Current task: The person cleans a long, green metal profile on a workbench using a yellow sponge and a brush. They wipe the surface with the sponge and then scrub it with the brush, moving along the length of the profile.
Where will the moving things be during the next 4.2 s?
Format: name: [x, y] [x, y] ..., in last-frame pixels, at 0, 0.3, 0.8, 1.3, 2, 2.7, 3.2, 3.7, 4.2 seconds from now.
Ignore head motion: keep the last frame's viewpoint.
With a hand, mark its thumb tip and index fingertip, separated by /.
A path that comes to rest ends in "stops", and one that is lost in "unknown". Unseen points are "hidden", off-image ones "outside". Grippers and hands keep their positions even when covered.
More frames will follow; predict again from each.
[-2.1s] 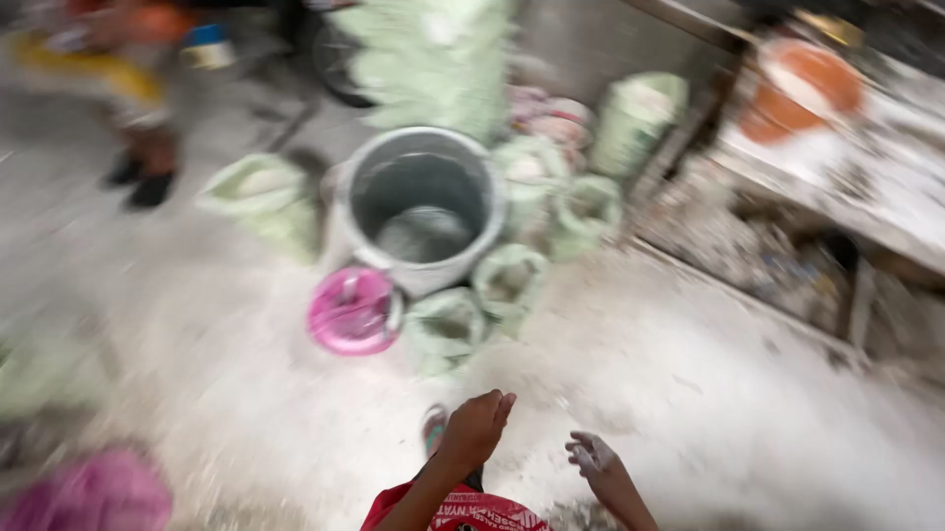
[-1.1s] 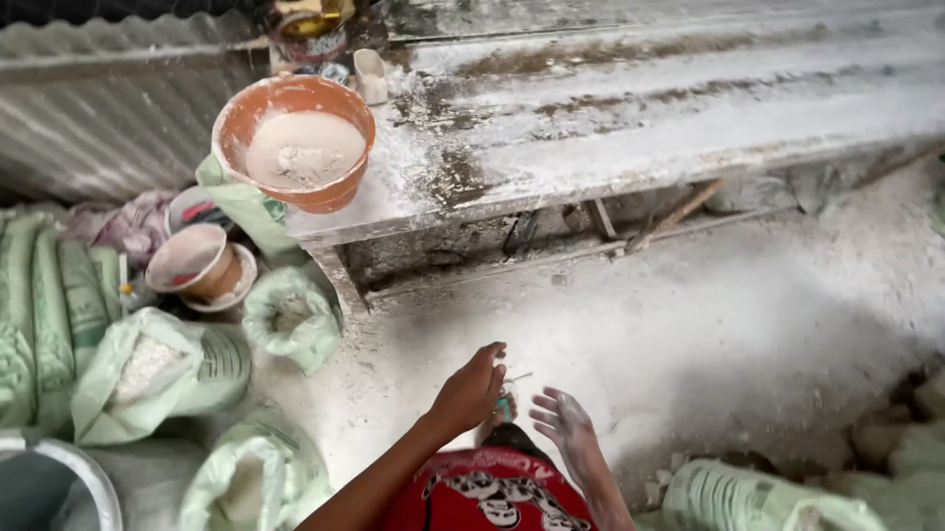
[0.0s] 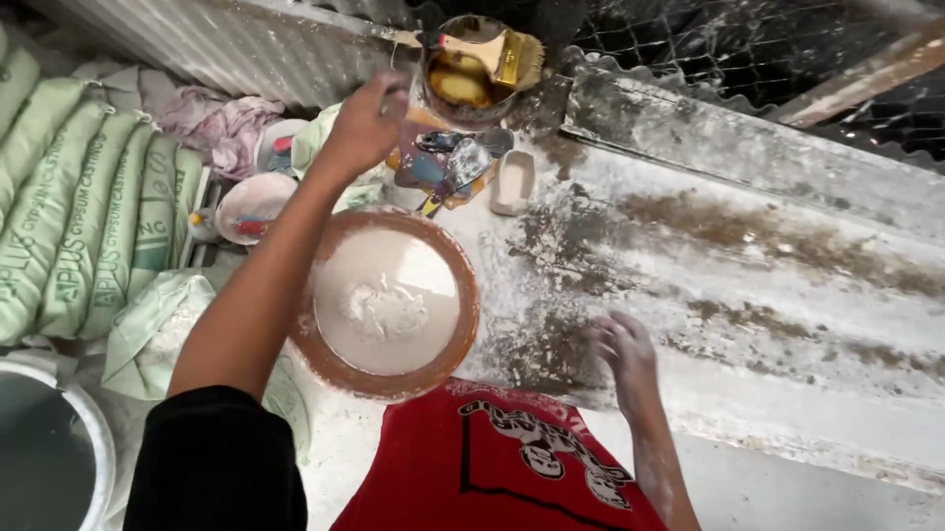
orange plastic scraper: [443, 196] [424, 178] [396, 162] [387, 160] [327, 155] [665, 139] [526, 288] [551, 308] [491, 384]
putty knife with purple and yellow handle: [455, 177] [455, 177] [441, 188] [433, 173] [425, 196] [446, 187] stops
left hand: [402, 94]/[403, 79] [382, 159]/[380, 149] [390, 145]/[388, 138] [360, 156]/[359, 152] [283, 114]/[270, 113] [657, 140]/[642, 104] [533, 326]/[531, 290] [573, 329]/[559, 310] [498, 376]/[487, 360]
right hand: [618, 325]/[611, 312] [490, 252]/[483, 240] [457, 201]/[431, 173] [460, 182]/[431, 157] [442, 194]/[436, 176] [629, 178]/[630, 147] [667, 339]/[667, 310] [688, 357]/[703, 330] [696, 359]/[715, 336]

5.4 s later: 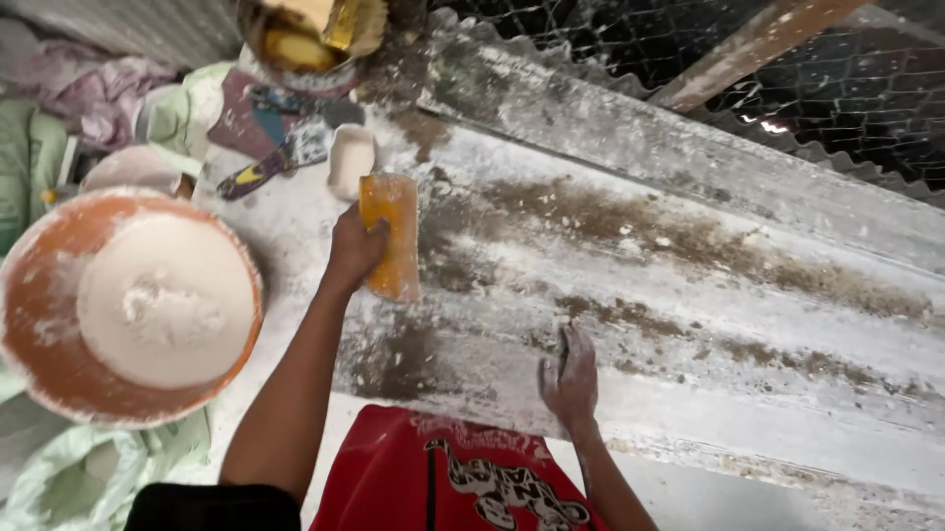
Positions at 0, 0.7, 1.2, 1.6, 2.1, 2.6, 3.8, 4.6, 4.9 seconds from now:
orange plastic scraper: [390, 236] [552, 204] [430, 257] [670, 318] [343, 403] [662, 408] [633, 363] [802, 309] [645, 252]
left hand: [394, 221]/[394, 214] [581, 170]/[567, 169] [429, 242]/[434, 227] [673, 317]/[668, 283] [336, 397]/[321, 376] [667, 396]/[660, 364] [633, 355]/[605, 337] [830, 296]/[835, 270] [680, 228]/[656, 239]
right hand: [548, 355]/[569, 327] [616, 342]/[650, 322] [613, 346]/[648, 324] [671, 380]/[695, 353] [747, 456]/[783, 434] [708, 439]/[718, 423] [807, 429]/[842, 411] [844, 416]/[851, 407] [844, 406]/[874, 388]

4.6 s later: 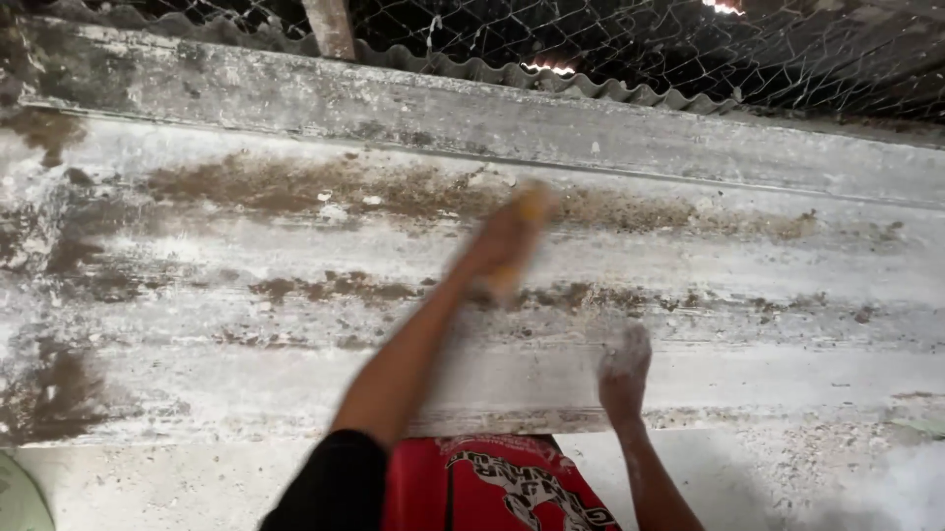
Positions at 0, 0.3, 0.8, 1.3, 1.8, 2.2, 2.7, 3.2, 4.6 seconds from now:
orange plastic scraper: [517, 240] [350, 213] [616, 264] outside [452, 402] [589, 337] [696, 326] [585, 382] [543, 293]
left hand: [535, 220]/[538, 191] [383, 181]/[364, 198] [611, 256]/[609, 246] outside [480, 384]/[457, 371] [588, 337]/[572, 315] [680, 309]/[669, 279] [593, 375]/[570, 350] [553, 281]/[543, 260]
right hand: [611, 346]/[615, 335] [612, 335]/[637, 310] [644, 358]/[657, 329] [654, 362]/[651, 343] [668, 376]/[668, 350] [681, 375]/[684, 348] [685, 372]/[695, 345] [787, 370]/[808, 346] [769, 349]/[791, 321]

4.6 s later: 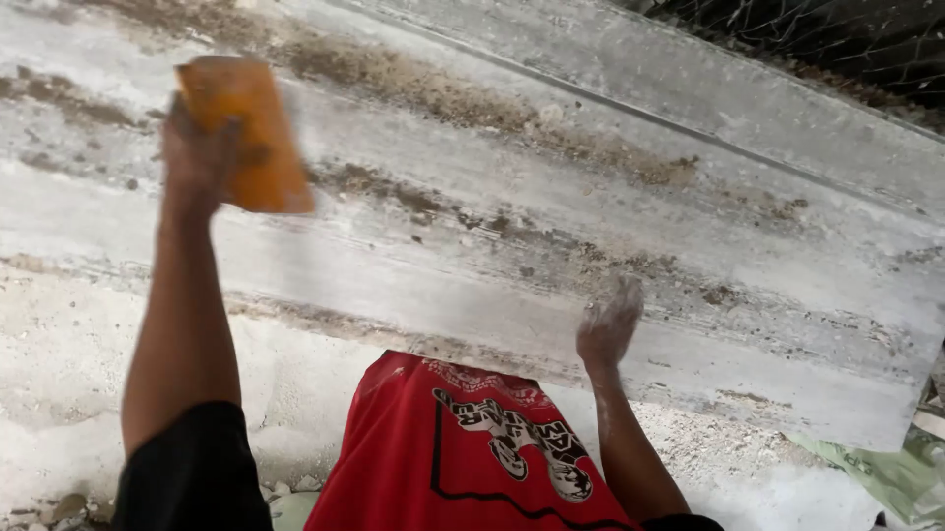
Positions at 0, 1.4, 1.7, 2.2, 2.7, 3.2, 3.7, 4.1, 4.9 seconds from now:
orange plastic scraper: [248, 136] [797, 266] [632, 231] [770, 341] [464, 324] [451, 351] [655, 367] [571, 373] [710, 414]
left hand: [254, 119]/[262, 96] [781, 209]/[764, 188] [611, 224]/[586, 199] [785, 334]/[767, 303] [464, 325]/[428, 299] [445, 350]/[424, 323] [654, 357]/[649, 333] [575, 364]/[569, 340] [710, 406]/[701, 387]
right hand: [594, 304]/[623, 277] [782, 337]/[793, 323] [771, 345]/[798, 325] [756, 350]/[785, 331] [790, 427]/[813, 414] [760, 415]/[798, 401] [752, 416]/[795, 399] [748, 419]/[794, 404] [878, 435]/[874, 422]

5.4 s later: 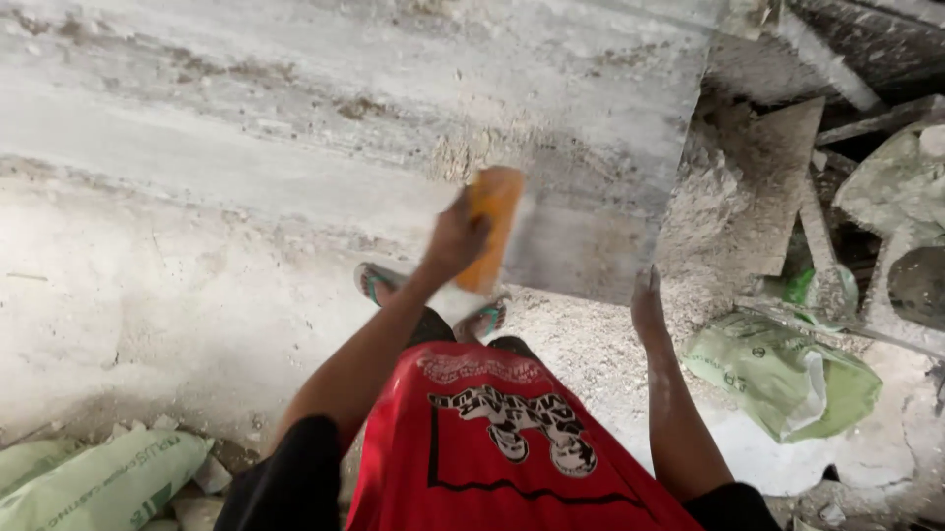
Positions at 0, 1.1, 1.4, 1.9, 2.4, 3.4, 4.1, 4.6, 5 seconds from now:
orange plastic scraper: [489, 227] [648, 234] [524, 231] [549, 180] [346, 101] [551, 68] [611, 203] [651, 314] [476, 263]
left hand: [485, 217]/[479, 192] [651, 248]/[641, 222] [512, 218]/[497, 189] [544, 172]/[528, 145] [340, 96]/[334, 75] [537, 61]/[530, 38] [606, 190]/[612, 164] [652, 287]/[658, 256] [472, 254]/[469, 225]
right hand: [638, 272]/[646, 265] [673, 288]/[664, 282] [671, 267]/[678, 253] [655, 235]/[670, 221] [671, 213]/[673, 214] [671, 210]/[670, 217] [679, 216]/[691, 214] [705, 332]/[709, 324] unknown

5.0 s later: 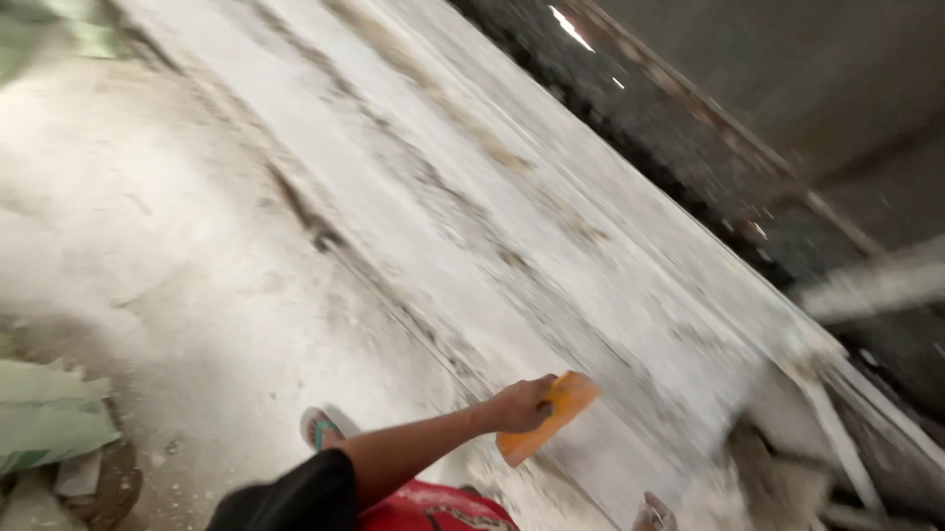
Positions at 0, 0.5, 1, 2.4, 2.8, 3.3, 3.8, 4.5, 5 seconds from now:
orange plastic scraper: [548, 417] [129, 302] [68, 150] outside outside outside outside outside outside
left hand: [550, 407]/[557, 385] [125, 297]/[126, 283] [65, 152]/[71, 151] outside outside outside outside outside outside

